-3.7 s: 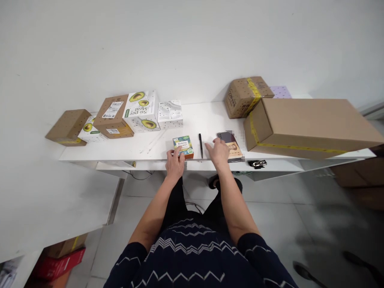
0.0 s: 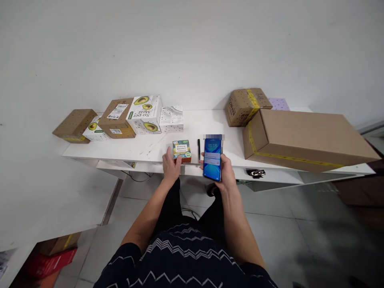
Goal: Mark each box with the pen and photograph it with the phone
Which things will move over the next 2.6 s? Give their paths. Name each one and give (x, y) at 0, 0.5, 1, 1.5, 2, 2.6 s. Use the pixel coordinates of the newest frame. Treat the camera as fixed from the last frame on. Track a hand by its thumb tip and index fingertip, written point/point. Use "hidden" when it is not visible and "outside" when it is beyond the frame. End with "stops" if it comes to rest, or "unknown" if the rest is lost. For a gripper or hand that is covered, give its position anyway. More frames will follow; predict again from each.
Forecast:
smartphone with patterned case: (212, 158) (225, 148) stops
small green and orange box: (182, 150) (181, 148) (168, 114) (166, 111) stops
small printed cardboard box with yellow tape: (247, 106) (247, 106) (247, 106) (247, 106) (235, 101) (218, 96)
left hand: (179, 156)/(169, 147) (188, 156)/(185, 146) (174, 121)/(169, 112) (183, 123)/(178, 116) (187, 151)/(187, 147) (186, 153)/(186, 148)
right hand: (220, 154)/(208, 152) (219, 150)/(228, 141) (217, 150)/(225, 142) (224, 123)/(236, 111) unknown

